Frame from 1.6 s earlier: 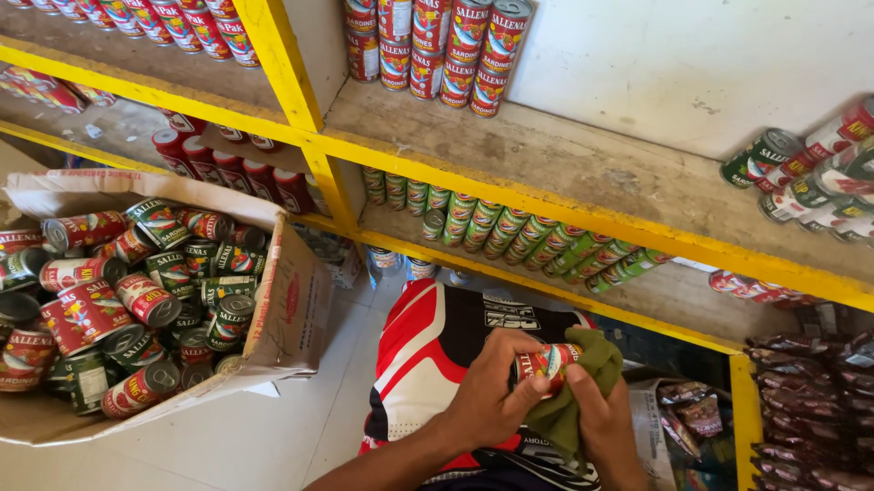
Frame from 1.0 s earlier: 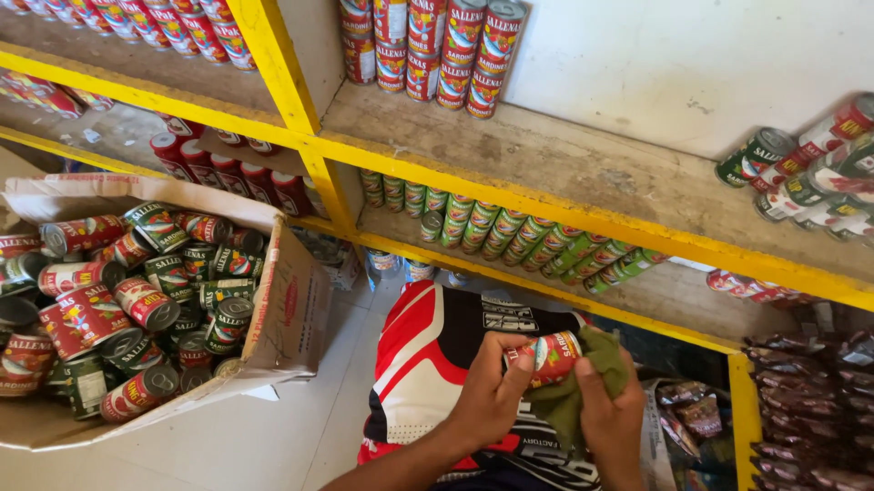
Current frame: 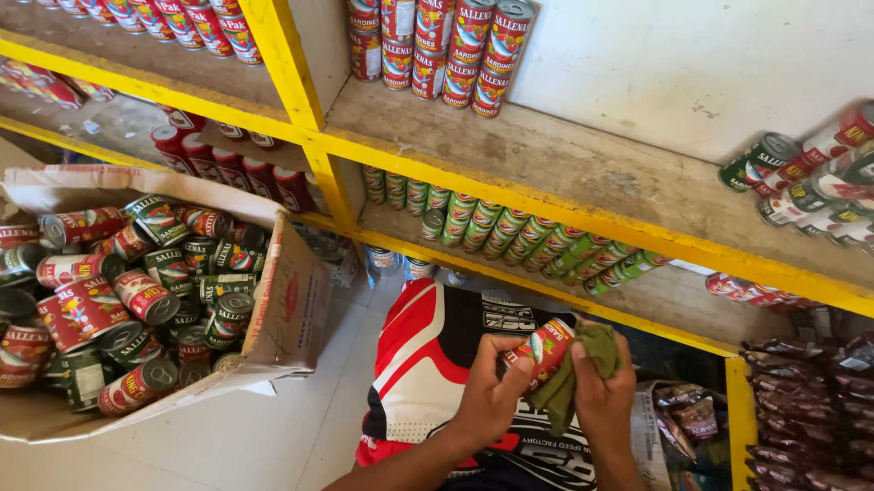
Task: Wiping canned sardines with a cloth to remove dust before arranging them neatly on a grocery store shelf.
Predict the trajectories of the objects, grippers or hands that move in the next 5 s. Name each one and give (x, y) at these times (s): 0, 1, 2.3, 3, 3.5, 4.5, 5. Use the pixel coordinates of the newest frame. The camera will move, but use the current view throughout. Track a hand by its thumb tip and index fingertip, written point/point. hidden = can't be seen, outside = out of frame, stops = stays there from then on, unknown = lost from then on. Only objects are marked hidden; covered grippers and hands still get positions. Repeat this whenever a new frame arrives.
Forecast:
red sardine can: (539, 352) (536, 355) (531, 353) (525, 358) (513, 345) (511, 346) (505, 361)
olive green cloth: (576, 368) (602, 379) (556, 379) (583, 358) (554, 371) (585, 389) (541, 369)
left hand: (523, 365)/(520, 347) (502, 344)/(516, 339) (526, 349)/(538, 332) (526, 363)/(535, 348) (510, 344)/(533, 350) (522, 378)/(527, 338) (518, 391)/(507, 354)
right hand: (577, 349)/(585, 327) (641, 366)/(615, 333) (554, 373)/(566, 340) (588, 356)/(591, 334) (548, 373)/(558, 357) (596, 387)/(614, 355) (530, 347)/(519, 326)

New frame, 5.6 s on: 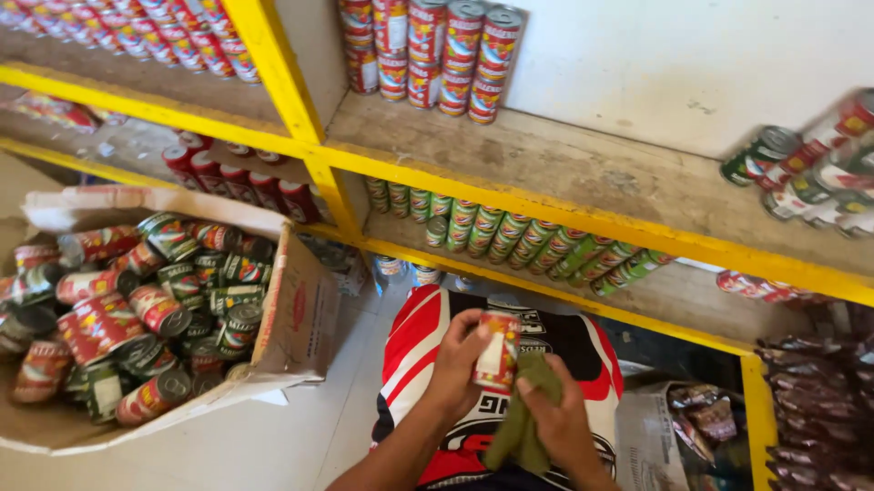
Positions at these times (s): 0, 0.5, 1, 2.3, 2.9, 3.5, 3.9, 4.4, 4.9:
red sardine can: (497, 352) (517, 359) (534, 368) (528, 342) (518, 333) (531, 356) (523, 356) (521, 360) (501, 367)
olive green cloth: (527, 406) (548, 347) (565, 334) (562, 299) (547, 291) (567, 312) (555, 322) (578, 353) (543, 380)
left hand: (486, 334)/(486, 316) (512, 346)/(519, 322) (526, 357)/(535, 333) (525, 328)/(533, 298) (503, 311)/(524, 295) (523, 330)/(546, 328) (517, 335)/(526, 328) (522, 365)/(533, 339) (494, 346)/(501, 346)
right hand: (524, 387)/(524, 362) (538, 347)/(567, 314) (579, 323)/(561, 307) (570, 302)/(562, 282) (543, 293)/(539, 264) (578, 326)/(569, 293) (555, 332)/(568, 290) (598, 339)/(583, 325) (542, 412)/(540, 374)

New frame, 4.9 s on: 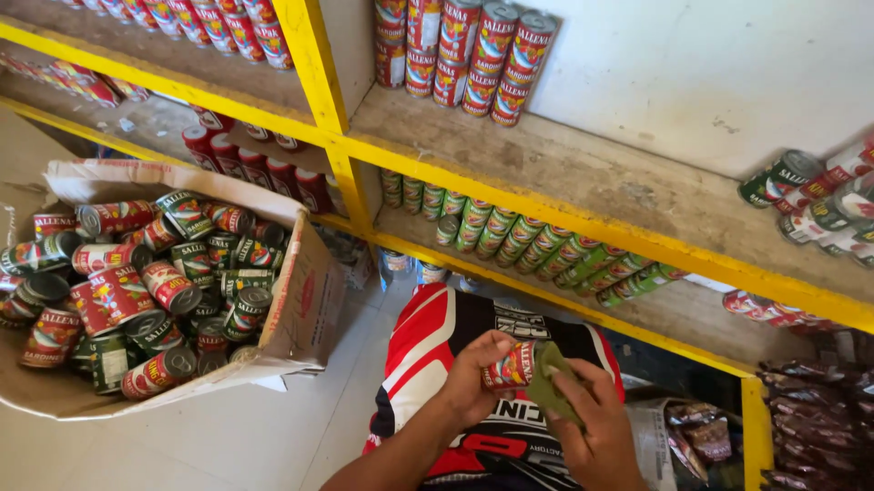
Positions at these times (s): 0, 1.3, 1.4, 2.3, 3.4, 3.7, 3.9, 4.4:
red sardine can: (511, 367) (532, 366) (537, 371) (524, 376) (525, 375) (533, 391) (526, 381) (530, 379)
olive green cloth: (553, 382) (571, 381) (575, 384) (581, 403) (587, 391) (593, 402) (588, 407) (592, 416)
left hand: (505, 346)/(512, 347) (534, 368)/(525, 348) (538, 377)/(528, 356) (514, 359)/(519, 353) (515, 365)/(515, 349) (526, 381)/(529, 367) (516, 369)/(518, 356) (518, 366)/(520, 352)
right hand: (551, 413)/(551, 375) (553, 395)/(572, 344) (576, 375)/(573, 350) (569, 424)/(567, 387) (573, 404)/(574, 372) (577, 399)/(576, 377) (578, 420)/(576, 388) (581, 429)/(574, 394)

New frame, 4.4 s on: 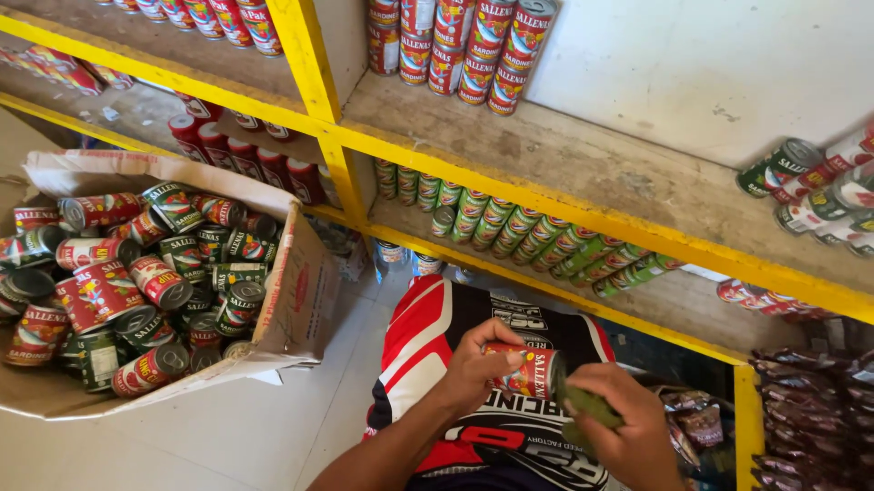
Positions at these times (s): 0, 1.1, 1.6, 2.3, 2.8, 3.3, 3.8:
red sardine can: (526, 372) (522, 378) (533, 379) (545, 383) (532, 353) (533, 367) (526, 339)
olive green cloth: (589, 409) (558, 361) (561, 380) (581, 359) (570, 383) (595, 384) (576, 382)
left hand: (513, 360)/(515, 346) (522, 349)/(525, 353) (533, 383)/(523, 362) (539, 392)/(536, 328) (520, 355)/(522, 318) (507, 366)/(535, 363) (517, 345)/(509, 309)
right hand: (577, 422)/(570, 387) (544, 386)/(554, 330) (573, 360)/(554, 335) (578, 373)/(582, 335) (557, 403)/(586, 357) (606, 376)/(610, 344) (573, 385)/(571, 354)

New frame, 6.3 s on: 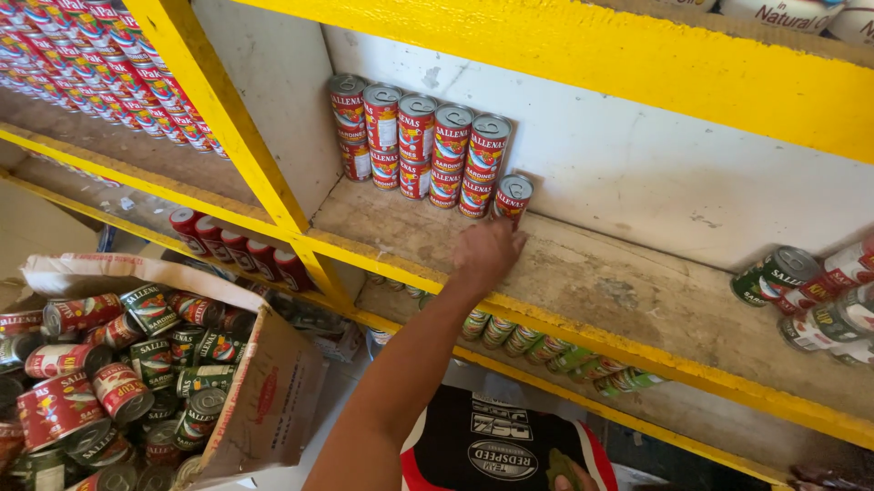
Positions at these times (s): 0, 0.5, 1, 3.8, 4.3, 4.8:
red sardine can: (511, 200) (508, 195) (511, 192) (485, 258) stops
olive green cloth: hidden hidden (564, 470) hidden hidden outside
red sardine can: (71, 405) (71, 405) (71, 405) (300, 248) (349, 266) (474, 426)
left hand: (521, 238)/(501, 233) (526, 239)/(514, 221) (512, 211)/(510, 192) (314, 252)/(286, 226) (320, 287)/(328, 248) (430, 422)/(486, 421)

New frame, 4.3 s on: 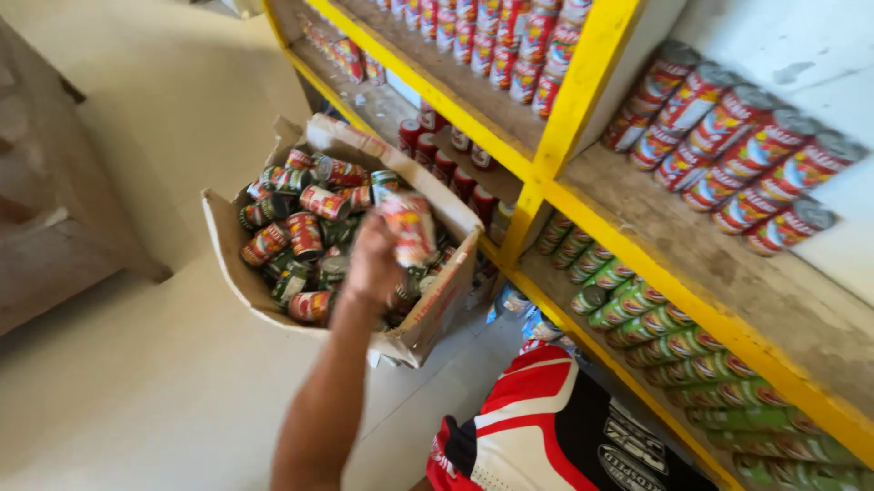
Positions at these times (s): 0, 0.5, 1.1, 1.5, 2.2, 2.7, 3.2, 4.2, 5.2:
olive green cloth: hidden (668, 484) (614, 409) (594, 422) (608, 457) (627, 461) (622, 460) (618, 466) (586, 445)
red sardine can: (407, 226) (520, 376) (546, 454) (539, 442) (558, 445) (581, 453) (579, 450) (566, 463) (551, 468)
left hand: (398, 232)/(402, 202) (494, 340)/(541, 340) (531, 417)/(567, 405) (525, 390)/(573, 429) (513, 398)/(556, 432) outside/(576, 458) (560, 482)/(566, 431) (541, 445)/(567, 433) (539, 426)/(554, 393)

